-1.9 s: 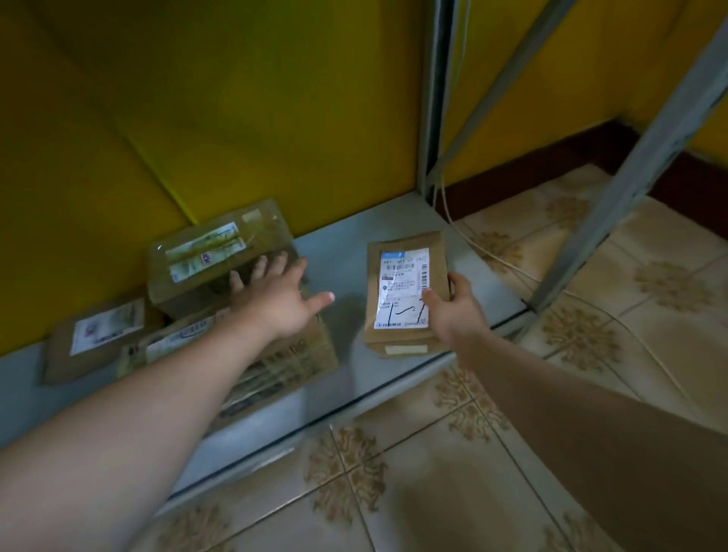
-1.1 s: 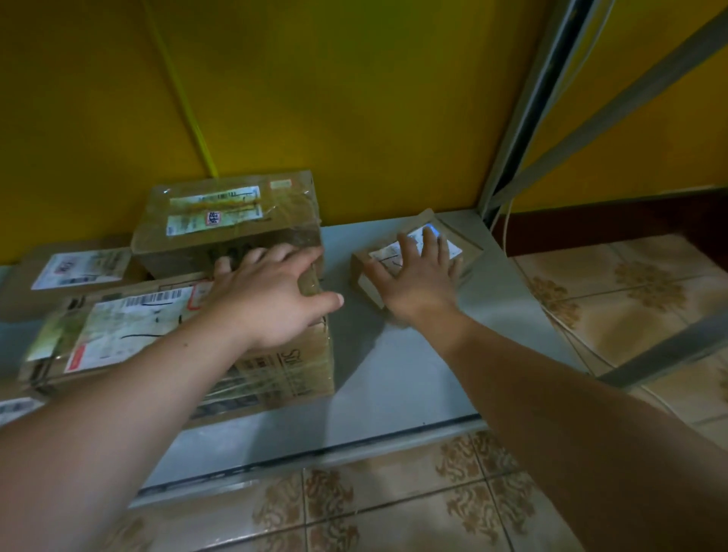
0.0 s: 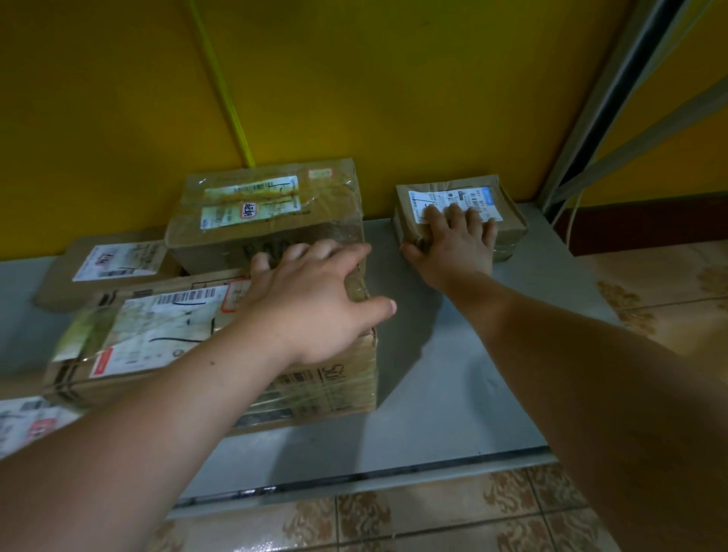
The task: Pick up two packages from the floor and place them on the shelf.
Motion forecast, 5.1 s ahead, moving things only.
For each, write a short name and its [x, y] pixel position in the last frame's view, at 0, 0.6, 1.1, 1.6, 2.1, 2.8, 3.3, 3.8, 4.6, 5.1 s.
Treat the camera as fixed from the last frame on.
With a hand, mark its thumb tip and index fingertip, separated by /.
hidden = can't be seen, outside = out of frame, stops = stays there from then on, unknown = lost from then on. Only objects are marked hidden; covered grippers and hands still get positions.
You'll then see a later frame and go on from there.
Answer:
right hand: [408, 243]/[432, 206] [409, 237]/[441, 195] [446, 274]/[484, 229] unknown

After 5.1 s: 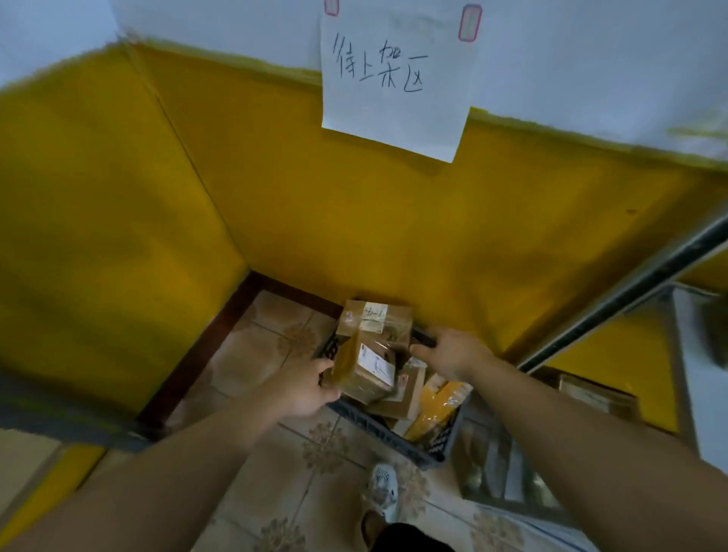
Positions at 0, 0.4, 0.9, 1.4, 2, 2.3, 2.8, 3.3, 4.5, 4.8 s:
taped cardboard box marked 1-6: [364, 368] [364, 368] [366, 365] [350, 350] [313, 274] [289, 245] [306, 297] [391, 501] hidden hidden
flat brown box with red stickers marked 1-6: [400, 390] [400, 390] [398, 393] [399, 367] [397, 292] [393, 290] [501, 388] outside hidden hidden
left hand: [341, 384]/[337, 360] [350, 357]/[345, 348] [368, 359]/[352, 346] [342, 343]/[336, 333] [291, 264]/[287, 250] [262, 226]/[271, 210] [261, 264]/[278, 236] [324, 431]/[355, 362] unknown
right hand: [411, 342]/[425, 335] [391, 343]/[407, 342] [401, 376]/[416, 369] [413, 350]/[419, 340] [424, 313]/[455, 314] [429, 325]/[449, 319] [596, 508]/[620, 448] outside unknown

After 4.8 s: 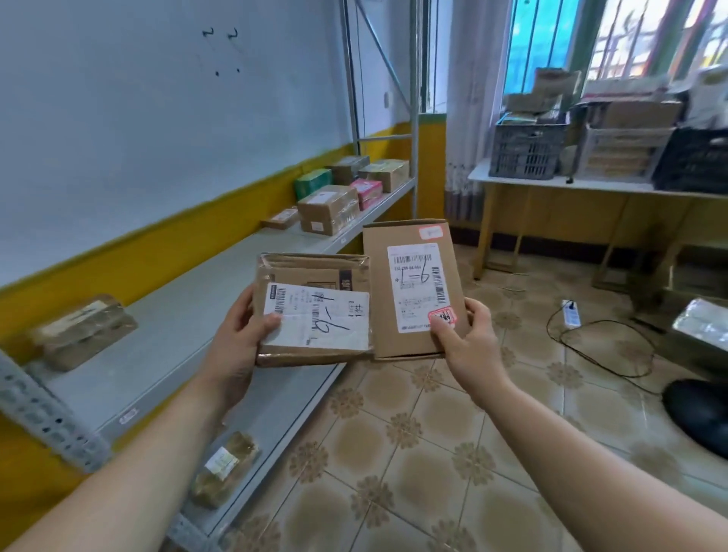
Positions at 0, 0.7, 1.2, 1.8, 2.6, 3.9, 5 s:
taped cardboard box marked 1-6: [313, 310] [392, 214] [420, 188] [409, 166] [408, 165] [365, 181] [294, 332]
flat brown box with red stickers marked 1-6: [414, 289] [457, 209] [478, 178] [452, 162] [437, 148] [382, 172] [303, 306]
left hand: [278, 319]/[276, 289] [372, 212]/[367, 198] [403, 180]/[398, 176] [395, 163]/[392, 159] [401, 165]/[381, 157] [366, 191]/[356, 182] [300, 339]/[271, 347]
right hand: [433, 316]/[455, 297] [468, 218]/[491, 205] [492, 182]/[505, 171] [461, 165]/[473, 156] [448, 149]/[455, 142] [393, 178]/[391, 172] [314, 297]/[302, 289]

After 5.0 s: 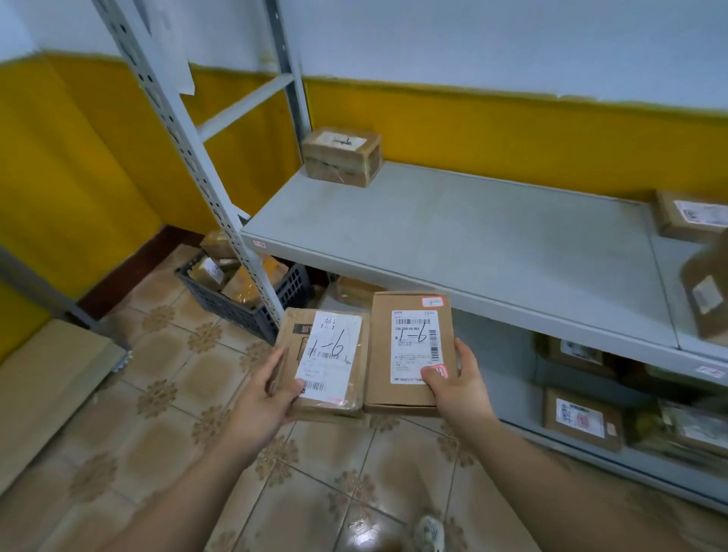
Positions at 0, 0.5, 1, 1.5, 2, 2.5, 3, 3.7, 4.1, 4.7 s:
taped cardboard box marked 1-6: [323, 361] [343, 346] [371, 347] [384, 341] [385, 337] [384, 333] [391, 345] [408, 365] [408, 362] [408, 352]
flat brown box with red stickers marked 1-6: [412, 352] [397, 355] [413, 355] [429, 358] [427, 356] [435, 330] [428, 329] [428, 329] [428, 329] [429, 318]
left hand: [300, 377]/[281, 340] [328, 358]/[319, 337] [363, 348]/[356, 329] [377, 335]/[373, 316] [377, 329]/[374, 311] [375, 325]/[370, 308] [382, 334]/[386, 317] [373, 338]/[366, 322] stops
right hand: [429, 366]/[453, 337] [402, 371]/[413, 346] [416, 365]/[427, 355] [429, 365]/[444, 358] [414, 377]/[426, 357] [415, 344]/[426, 329] [426, 322]/[434, 315] [404, 355]/[417, 336] [400, 350]/[415, 336] [428, 314]/[431, 315]

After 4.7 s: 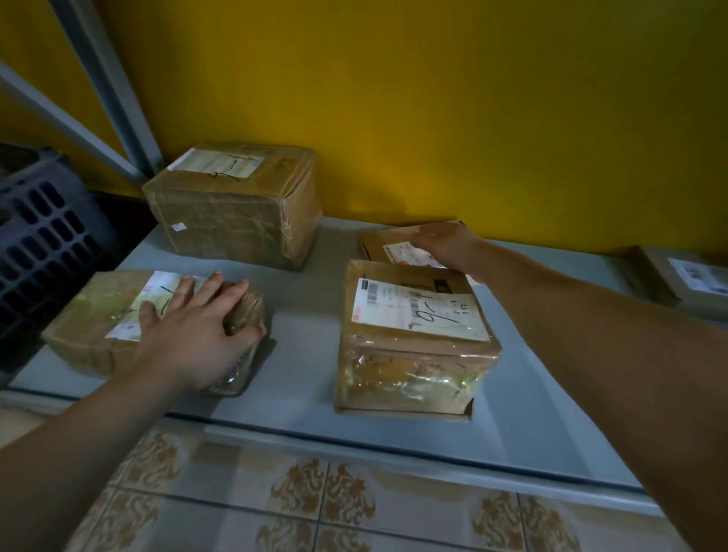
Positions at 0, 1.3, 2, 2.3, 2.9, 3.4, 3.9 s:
taped cardboard box marked 1-6: [413, 336] [413, 336] [413, 336] [413, 336] [391, 375] [385, 378] [166, 398]
left hand: [262, 316]/[243, 271] [263, 318]/[242, 273] [260, 321]/[245, 274] [262, 319]/[244, 274] [262, 317]/[243, 273] [261, 323]/[244, 275] [87, 390]/[119, 307]
right hand: [409, 239]/[415, 246] [382, 248]/[401, 227] [376, 248]/[392, 222] [387, 219]/[398, 211] [351, 353]/[370, 285] [356, 341]/[377, 279] [271, 328]/[329, 261]

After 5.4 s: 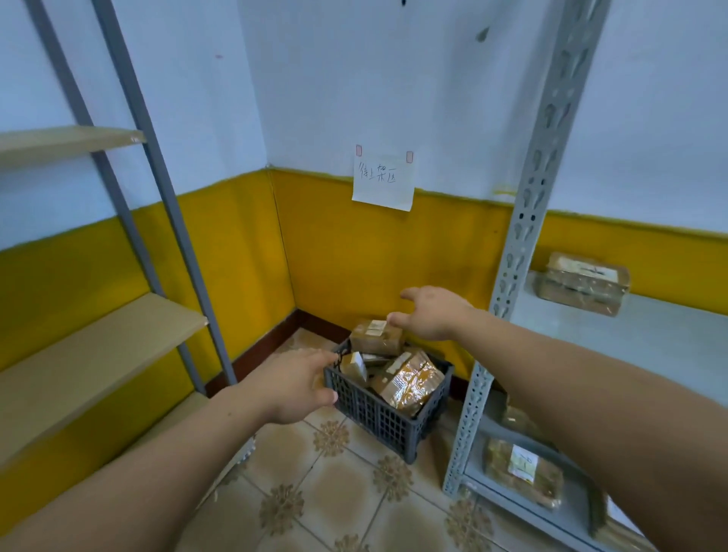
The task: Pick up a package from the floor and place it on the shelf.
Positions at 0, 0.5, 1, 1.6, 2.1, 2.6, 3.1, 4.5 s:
tape-wrapped cardboard box marked 1-4: [377, 336] [377, 336] [377, 336] [377, 335] [376, 334] [366, 291] [368, 243] [619, 483]
left hand: [340, 389]/[339, 344] [333, 308]/[333, 293] [332, 294]/[335, 290] [358, 329]/[357, 326] [357, 328]/[353, 325] [340, 276]/[341, 269] [334, 221]/[337, 207] [505, 381]/[529, 329]
right hand: [385, 312]/[400, 287] [385, 280]/[402, 274] [381, 284]/[397, 287] [389, 326]/[401, 326] [391, 322]/[401, 321] [382, 281]/[404, 282] [379, 243]/[411, 243] outside

